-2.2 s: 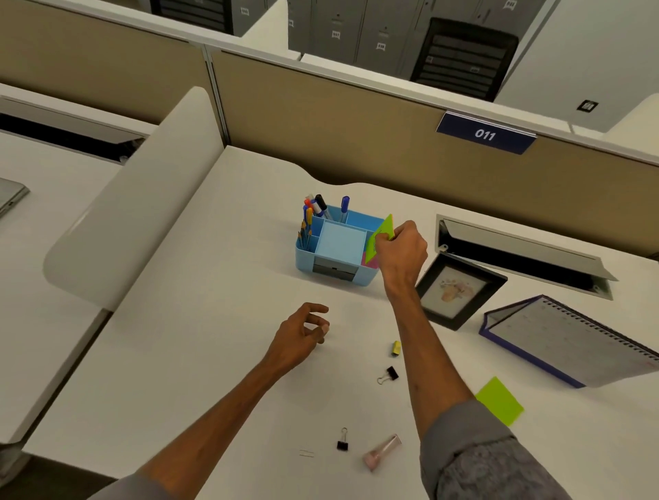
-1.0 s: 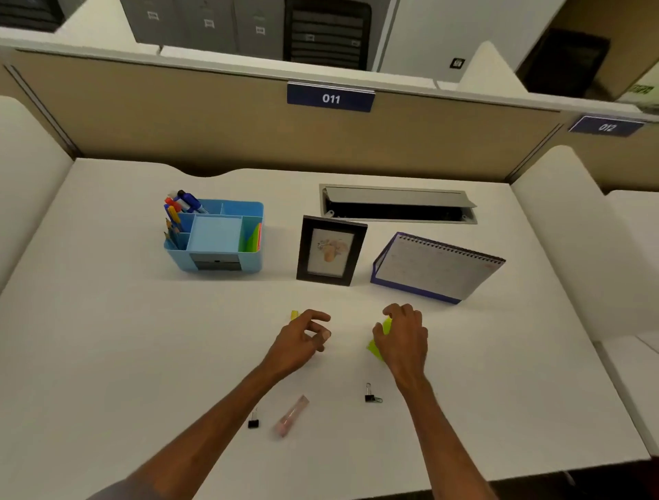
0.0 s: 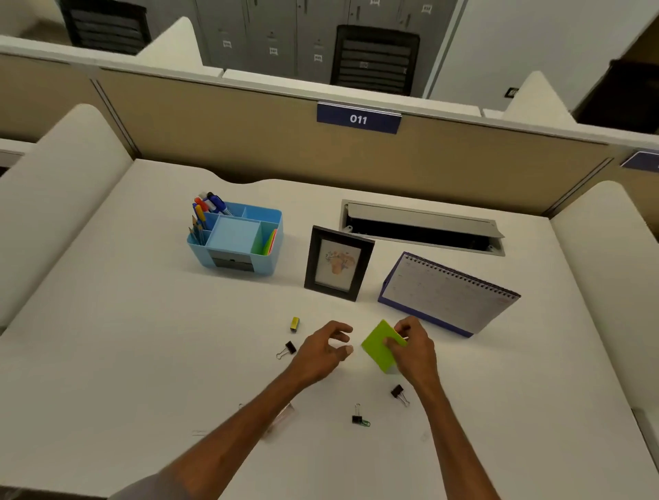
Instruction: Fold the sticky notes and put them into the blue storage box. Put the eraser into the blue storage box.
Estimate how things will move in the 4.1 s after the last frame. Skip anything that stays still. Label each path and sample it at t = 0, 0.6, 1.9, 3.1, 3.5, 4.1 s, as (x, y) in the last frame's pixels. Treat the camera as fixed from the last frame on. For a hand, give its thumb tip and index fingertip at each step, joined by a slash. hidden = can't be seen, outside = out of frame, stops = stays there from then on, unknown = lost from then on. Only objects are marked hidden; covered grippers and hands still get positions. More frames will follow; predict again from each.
green sticky note pad: (382, 345) (298, 298) (267, 243) stops
clear tube with pink end: (280, 421) (280, 421) (280, 421) (281, 391) (267, 349) (217, 228)
left hand: (352, 344)/(351, 329) (276, 294)/(285, 299) (234, 313)/(244, 308) (276, 366)/(278, 365) (263, 330)/(265, 341) (196, 310)/(208, 314)
right hand: (386, 339)/(396, 332) (307, 286)/(311, 291) (291, 288)/(291, 290) (271, 407)/(292, 367) (243, 360)/(267, 323) (203, 238)/(221, 215)

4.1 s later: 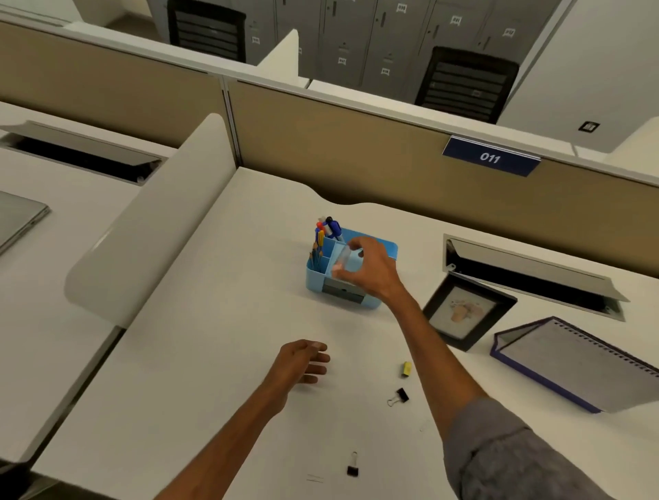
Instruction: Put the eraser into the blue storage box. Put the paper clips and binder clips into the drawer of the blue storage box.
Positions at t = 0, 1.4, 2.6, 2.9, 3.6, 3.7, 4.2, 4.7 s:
yellow and teal eraser: (407, 368) (407, 368) (398, 344) (375, 318) (351, 266) stops
left hand: (317, 344)/(325, 348) (373, 378)/(380, 378) (404, 346)/(396, 328) (375, 320)/(368, 307) (336, 316)/(337, 310) (336, 316)/(338, 309) (319, 315)/(323, 307) (311, 304)/(307, 289)
right hand: (332, 270)/(348, 246) (418, 382)/(415, 373) (401, 353)/(403, 339) (374, 326)/(375, 310) (350, 271)/(354, 256) (349, 270)/(353, 255) (345, 313)/(341, 305) (333, 301)/(335, 295)

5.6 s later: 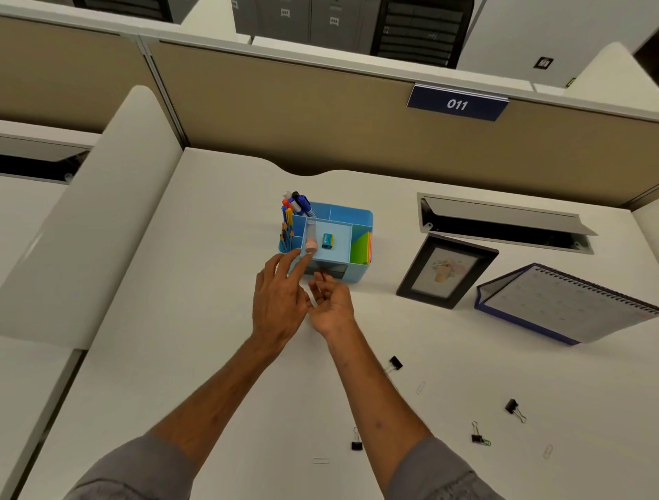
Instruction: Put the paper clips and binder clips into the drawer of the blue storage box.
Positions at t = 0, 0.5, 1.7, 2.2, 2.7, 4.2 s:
small translucent drawer: (329, 267) (328, 269) (326, 283) stops
black binder clip: (394, 364) (394, 364) (394, 364) (394, 364) (394, 364) (325, 274)
left hand: (298, 290)/(303, 254) (296, 292)/(301, 257) (296, 306)/(304, 263) (299, 303)/(306, 258) (313, 315)/(330, 283) (304, 312)/(314, 321)
right hand: (316, 284)/(317, 271) (314, 285)/(315, 277) (333, 288)/(329, 294) (332, 289)/(327, 297) (398, 333)/(391, 328) (321, 277)/(330, 269)

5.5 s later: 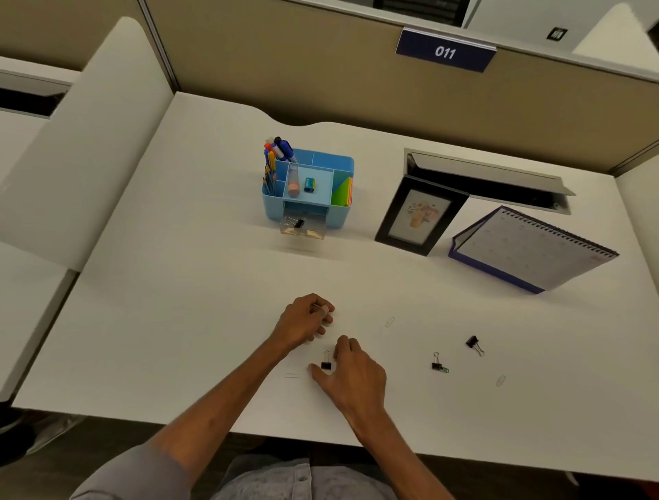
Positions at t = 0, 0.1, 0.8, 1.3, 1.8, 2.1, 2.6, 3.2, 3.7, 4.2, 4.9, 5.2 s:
black binder clip: (326, 364) (326, 364) (335, 325) (318, 252) (315, 237) (313, 229) (313, 229) (313, 229) (313, 229) (313, 229) hidden hidden
black binder clip: (437, 365) (437, 365) (437, 365) (437, 365) (437, 365) (437, 365) (437, 365) (435, 363) (406, 333) hidden hidden hidden
left hand: (324, 306)/(331, 310) (325, 309)/(333, 314) (336, 314)/(331, 322) (301, 245)/(300, 249) (297, 237)/(301, 232) (309, 249)/(312, 245) (402, 330)/(413, 329) (415, 341)/(423, 340) (406, 320)/(399, 326) (314, 219)/(306, 219) (307, 202)/(301, 206) (323, 215)/(321, 219)
right hand: (309, 365)/(336, 356) (310, 368)/(336, 361) (332, 331)/(341, 324) (313, 256)/(321, 249) (312, 221)/(323, 211) (339, 246)/(344, 241) (430, 358)/(443, 355) (428, 366)/(436, 362) (401, 337)/(407, 323) (350, 292)/(356, 278) (357, 301)/(358, 292) (375, 317)/(374, 309)

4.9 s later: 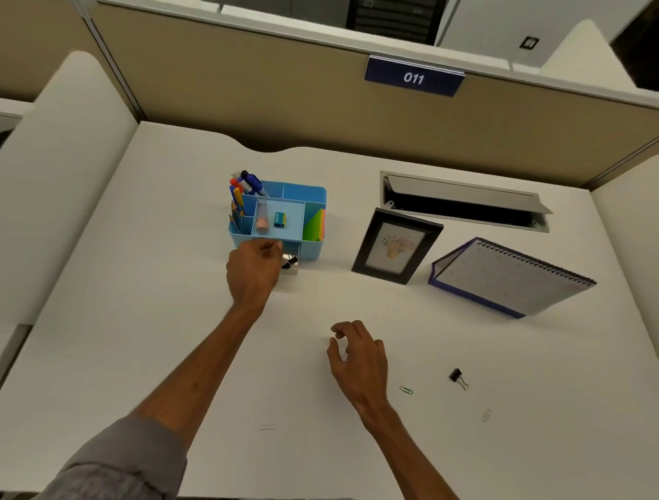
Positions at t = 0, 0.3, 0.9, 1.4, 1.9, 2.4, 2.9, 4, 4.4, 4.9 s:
small translucent drawer: (288, 261) (288, 261) (288, 261) (288, 261) (288, 261) (288, 261) (288, 261) (271, 249) (272, 246) (278, 245)
black binder clip: (456, 376) (456, 376) (456, 376) (453, 370) (397, 342) (335, 297) (276, 253) hidden hidden hidden
left hand: (276, 239)/(271, 242) (292, 253)/(291, 257) (442, 357)/(437, 361) (449, 361)/(442, 357) (399, 334)/(393, 332) (279, 261)/(273, 261) (270, 244)/(261, 245) (248, 262)/(245, 242) (255, 265)/(251, 244) (255, 268)/(254, 250)
right hand: (333, 341)/(333, 331) (352, 358)/(350, 349) (451, 389)/(468, 370) (448, 379)/(456, 370) (393, 352)/(401, 334) (339, 334)/(346, 309) (299, 295)/(304, 273) (284, 248)/(303, 237) (281, 256)/(292, 246) (276, 274)/(279, 254)

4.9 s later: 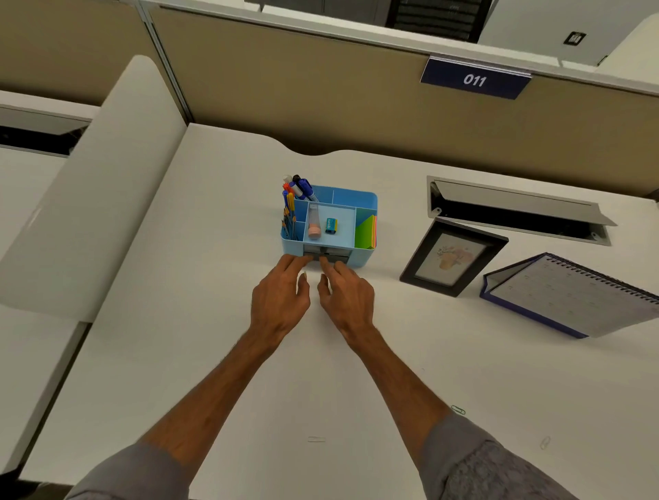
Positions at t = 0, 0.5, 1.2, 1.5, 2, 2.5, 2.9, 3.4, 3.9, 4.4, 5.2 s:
small translucent drawer: (326, 258) (325, 260) (323, 273) (327, 278) stops
green paper clip: (458, 409) (458, 409) (458, 409) (458, 409) (458, 409) (448, 394) (440, 382) (367, 325) hidden hidden hidden
left hand: (306, 275)/(305, 256) (300, 281)/(301, 264) (309, 296)/(308, 270) (315, 302)/(314, 271) (375, 334)/(380, 306) (411, 357)/(420, 334) (454, 384)/(452, 380) (371, 324)/(369, 323) (316, 254)/(306, 254) (314, 256)/(311, 255) (399, 336)/(396, 334)
right hand: (323, 282)/(327, 261) (327, 285)/(332, 263) (321, 296)/(325, 284) (340, 324)/(343, 315) (455, 418)/(458, 400) (461, 422)/(459, 416) (450, 391)/(449, 390) (378, 327)/(384, 320) (380, 342)/(379, 338) (454, 361)/(453, 355) (424, 377)/(423, 372)

